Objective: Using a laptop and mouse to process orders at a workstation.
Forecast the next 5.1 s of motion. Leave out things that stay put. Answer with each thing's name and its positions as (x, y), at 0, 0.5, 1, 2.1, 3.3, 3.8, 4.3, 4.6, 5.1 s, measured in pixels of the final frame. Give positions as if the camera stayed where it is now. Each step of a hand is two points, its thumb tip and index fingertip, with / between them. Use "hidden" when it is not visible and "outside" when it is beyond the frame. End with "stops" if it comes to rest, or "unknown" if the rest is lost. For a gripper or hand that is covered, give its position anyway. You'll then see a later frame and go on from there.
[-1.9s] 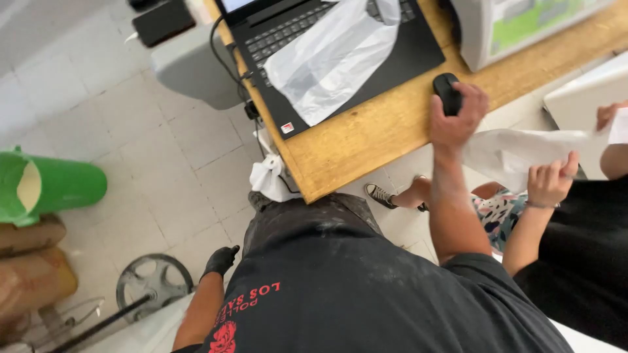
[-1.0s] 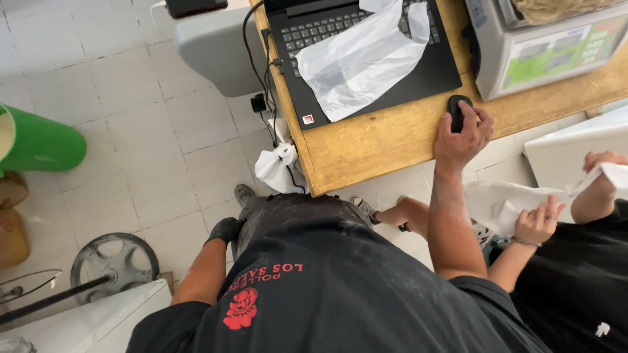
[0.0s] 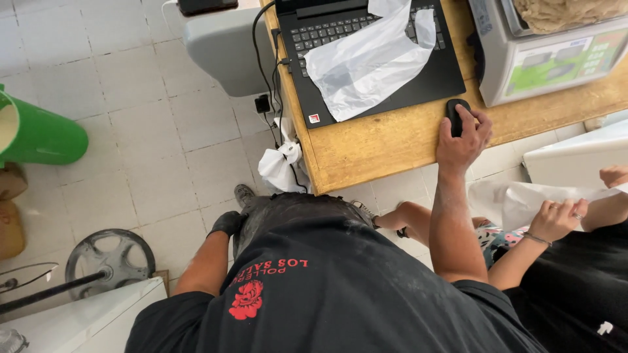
white plastic bag: (368, 66) (368, 66) (368, 66) (448, 79) (442, 66) stops
left hand: (252, 204)/(245, 210) (251, 195)/(245, 201) (335, 103)/(315, 67) (421, 128)/(423, 91) (384, 53)/(377, 37) unknown

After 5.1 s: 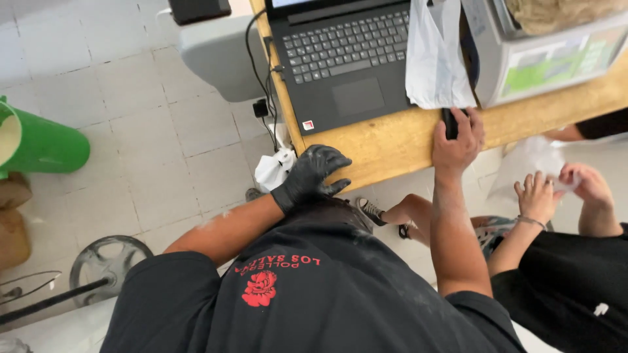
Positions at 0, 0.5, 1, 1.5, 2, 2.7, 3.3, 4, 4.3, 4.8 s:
left hand: (349, 181)/(350, 160) (347, 176)/(346, 163) (345, 173)/(344, 163) (343, 176)/(345, 164) (277, 125)/(274, 120) outside outside (231, 26)/(236, 24) (298, 97)/(302, 93) (354, 187)/(353, 182)

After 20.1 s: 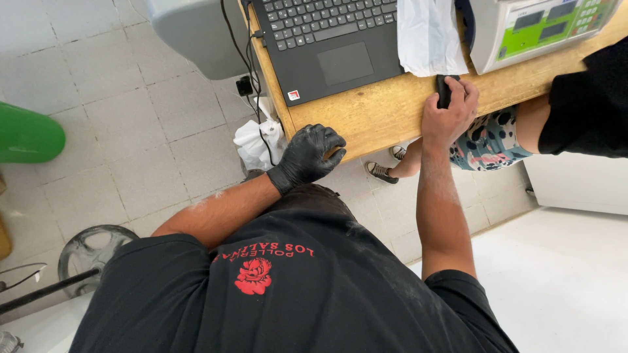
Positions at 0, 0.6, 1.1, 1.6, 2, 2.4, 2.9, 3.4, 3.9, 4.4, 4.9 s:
black computer mouse: (446, 90) (447, 90) (446, 92) (449, 98) (457, 96) stops
left hand: (342, 152)/(342, 147) (342, 152)/(342, 147) (342, 156)/(338, 149) (334, 160)/(327, 155) (321, 71)/(309, 41) (321, 49)/(302, 17) (329, 51)/(307, 16) (325, 51)/(307, 18) stops
right hand: (435, 95)/(446, 79) (435, 95)/(447, 79) (436, 93)/(449, 75) (434, 95)/(450, 76) (378, 67)/(386, 51) (405, 32)/(425, 12) (335, 39)/(340, 16) (321, 35)/(323, 11) (358, 27)/(367, 2) unknown

